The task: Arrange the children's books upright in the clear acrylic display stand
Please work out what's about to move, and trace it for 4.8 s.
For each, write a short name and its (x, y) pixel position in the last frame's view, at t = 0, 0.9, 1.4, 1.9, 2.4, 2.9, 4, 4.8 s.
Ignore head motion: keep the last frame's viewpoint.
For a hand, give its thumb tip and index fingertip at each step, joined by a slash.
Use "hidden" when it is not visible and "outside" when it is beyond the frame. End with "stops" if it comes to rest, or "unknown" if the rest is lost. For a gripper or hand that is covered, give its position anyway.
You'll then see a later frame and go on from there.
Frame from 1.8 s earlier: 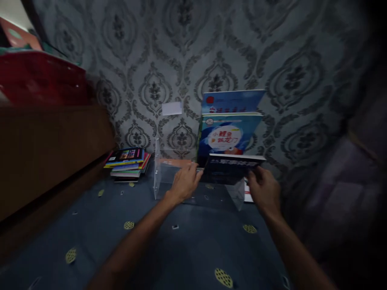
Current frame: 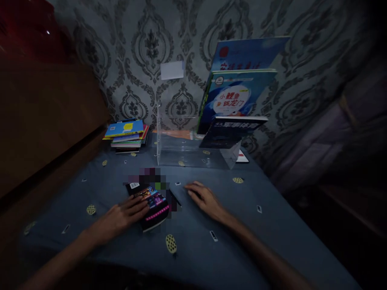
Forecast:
pink and purple book with black back cover: (151, 203) (188, 201) (189, 203) (193, 199) (193, 202) (190, 201) (196, 200) (195, 198)
left hand: (137, 221)/(152, 208) (171, 208)/(178, 200) (175, 201)/(175, 182) (190, 250)/(202, 212) (212, 226)/(216, 199) (184, 242)/(193, 208) (178, 193)/(179, 185) (178, 183)/(180, 171)
right hand: (190, 192)/(183, 188) (166, 186)/(161, 177) (189, 179)/(183, 170) (189, 175)/(183, 168) (192, 163)/(184, 166) (188, 200)/(186, 183) (207, 197)/(207, 183) (189, 182)/(186, 170)

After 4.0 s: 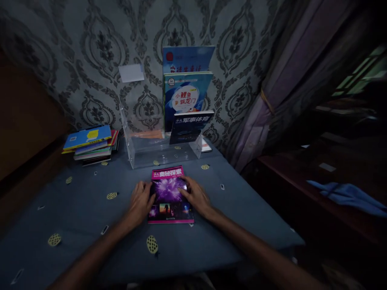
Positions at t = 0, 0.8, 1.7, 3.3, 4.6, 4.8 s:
pink and purple book with black back cover: (170, 194) (170, 194) (168, 193) (170, 192) (173, 190) (179, 194)
left hand: (154, 193)/(155, 185) (153, 183)/(154, 171) (167, 211)/(172, 190) (160, 184)/(154, 174) (158, 175)/(158, 174) (165, 174)/(164, 173)
right hand: (180, 189)/(178, 177) (163, 179)/(160, 169) (177, 171)/(172, 165) (178, 193)/(180, 177) (184, 182)/(182, 170) (189, 181)/(185, 178)

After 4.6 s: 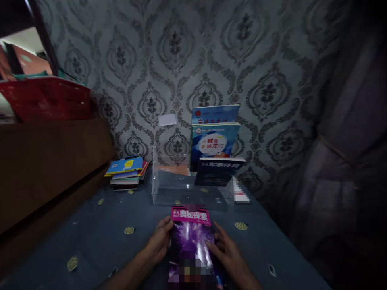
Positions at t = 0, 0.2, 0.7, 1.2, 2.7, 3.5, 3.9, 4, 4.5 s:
pink and purple book with black back cover: (192, 246) (198, 255) (221, 157) (216, 163) (213, 171) (212, 170) (212, 171) (212, 170) (215, 170)
left hand: (176, 220)/(176, 218) (183, 221)/(182, 219) (208, 156)/(208, 152) (203, 158)/(204, 157) (199, 170)/(197, 170) (196, 168)/(194, 166) (197, 167)/(195, 166) (197, 167)/(195, 167) (198, 170)/(193, 167)
right hand: (206, 238)/(206, 221) (212, 241)/(208, 234) (243, 164)/(242, 157) (233, 163)/(232, 158) (232, 169)/(227, 165) (230, 168)/(226, 164) (229, 168)/(227, 165) (229, 168)/(227, 164) (226, 167)/(230, 162)

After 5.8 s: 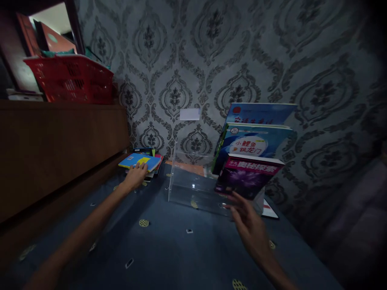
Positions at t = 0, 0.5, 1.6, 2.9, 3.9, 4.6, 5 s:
blue book with yellow heart: (140, 163) (140, 212) (205, 259) (207, 260) (209, 256) (206, 258) (207, 260)
left hand: (146, 172)/(148, 168) (123, 230)/(138, 218) (182, 253)/(188, 235) (202, 238)/(205, 221) outside/(245, 288) (182, 273)/(196, 246) outside
right hand: (228, 205)/(229, 193) (155, 199)/(155, 203) (221, 262)/(216, 252) (217, 218)/(208, 208) (213, 226)/(204, 214) (208, 230)/(201, 216) (206, 232)/(200, 218)

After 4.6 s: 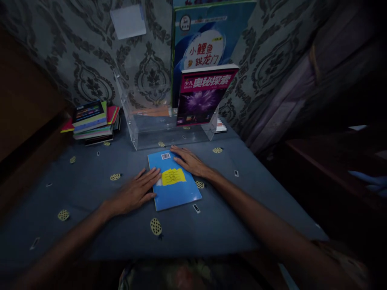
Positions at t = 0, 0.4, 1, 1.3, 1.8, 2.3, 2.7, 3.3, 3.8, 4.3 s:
blue book with yellow heart: (173, 178) (173, 179) (171, 180) (177, 198) (186, 230) (184, 176) (175, 169) (176, 176) stops
left hand: (156, 195)/(164, 174) (160, 223)/(170, 198) (158, 220)/(164, 192) (159, 249)/(168, 212) (158, 259)/(173, 247) (152, 185)/(161, 180) (156, 171)/(158, 174) (160, 172)/(157, 167) (157, 157)/(163, 152) (156, 156)/(162, 152)
right hand: (173, 159)/(167, 150) (172, 161)/(167, 152) (180, 200)/(174, 176) (191, 242)/(181, 198) (215, 274)/(200, 243) (197, 183)/(192, 182) (195, 178)/(202, 187) (192, 180)/(197, 180) (162, 171)/(155, 164) (184, 155)/(176, 150)

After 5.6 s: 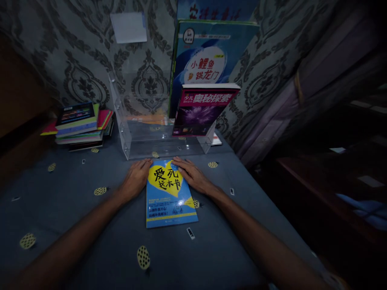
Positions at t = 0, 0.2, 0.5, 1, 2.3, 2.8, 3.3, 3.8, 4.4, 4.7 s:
left hand: (148, 169)/(154, 163) (149, 169)/(154, 164) (148, 169)/(154, 164) (148, 169)/(153, 164) (147, 167)/(153, 162) (147, 167)/(152, 162) (149, 169)/(151, 166) (146, 164)/(151, 162) (155, 167)/(158, 163) (171, 162)/(176, 160)

